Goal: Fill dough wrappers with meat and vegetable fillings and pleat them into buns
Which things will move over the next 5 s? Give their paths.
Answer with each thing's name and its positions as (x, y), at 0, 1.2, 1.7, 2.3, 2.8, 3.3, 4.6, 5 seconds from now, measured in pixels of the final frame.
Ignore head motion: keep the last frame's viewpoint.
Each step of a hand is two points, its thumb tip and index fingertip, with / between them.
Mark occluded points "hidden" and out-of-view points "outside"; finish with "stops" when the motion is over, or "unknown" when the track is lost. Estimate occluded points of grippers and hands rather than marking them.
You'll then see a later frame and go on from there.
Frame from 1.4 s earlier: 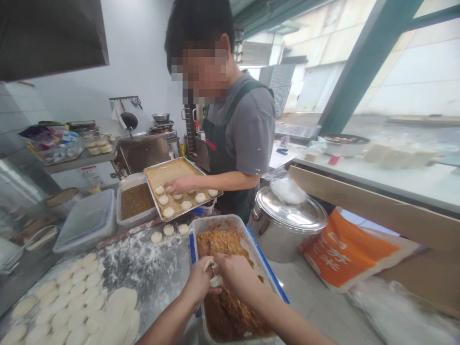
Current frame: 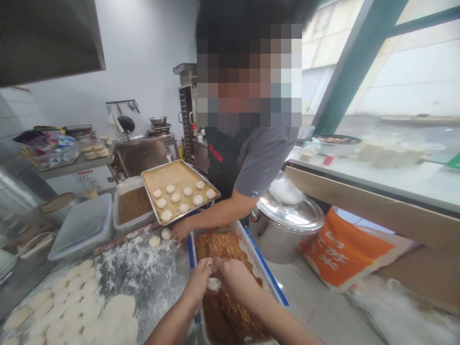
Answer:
pleated dough bun: (213, 282) (203, 283) (199, 286) (197, 289) (197, 282) (195, 284) (194, 280) (193, 284)
right hand: (219, 272)/(216, 269) (213, 281)/(208, 273) (210, 282)/(209, 280) (208, 289)/(208, 287) (206, 281)/(200, 273) (206, 285)/(206, 282) (207, 271)/(207, 277) (205, 275)/(201, 279)

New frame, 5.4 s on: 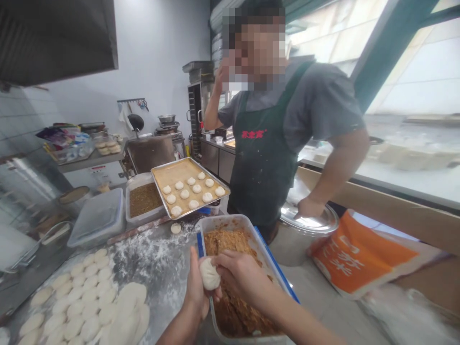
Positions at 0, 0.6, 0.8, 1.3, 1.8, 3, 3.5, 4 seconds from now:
pleated dough bun: (209, 274) (212, 277) (211, 278) (211, 283) (210, 285) (199, 264) (195, 259) (191, 261)
left hand: (197, 251)/(218, 267) (200, 253)/(218, 269) (201, 252)/(219, 271) (201, 253)/(219, 272) (200, 255)/(219, 278) (187, 244)/(206, 261) (184, 242)/(202, 256) (180, 245)/(197, 259)
right hand: (221, 266)/(218, 272) (222, 266)/(222, 273) (221, 269)/(224, 278) (220, 273)/(220, 279) (219, 273)/(219, 279) (207, 254)/(207, 259) (202, 249)/(201, 254) (199, 250)/(201, 257)

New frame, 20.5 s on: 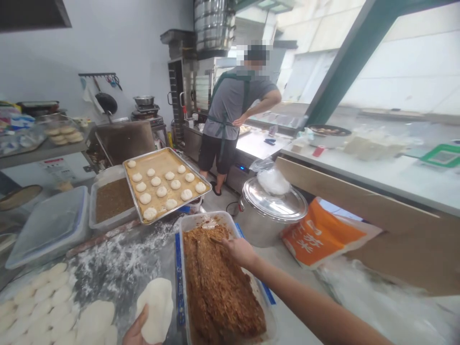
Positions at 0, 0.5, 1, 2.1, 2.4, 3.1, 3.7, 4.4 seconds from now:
round flat dough wrapper: (156, 310) (156, 314) (158, 318) (166, 314) (170, 313) (175, 316) (186, 299) (173, 322)
small metal filling spatula: (219, 241) (223, 248) (219, 246) (210, 273) (214, 279) (229, 296) (198, 301) hidden
left hand: (146, 305)/(158, 295) (147, 308)/(161, 297) (150, 314)/(160, 309) (159, 309)/(166, 296) (162, 302)/(175, 292) (166, 307)/(177, 297) (178, 286)/(188, 280) (165, 312)/(172, 304)
right hand: (230, 250)/(226, 249) (234, 255)/(229, 252) (234, 254)/(229, 252) (228, 276)/(224, 274) unknown

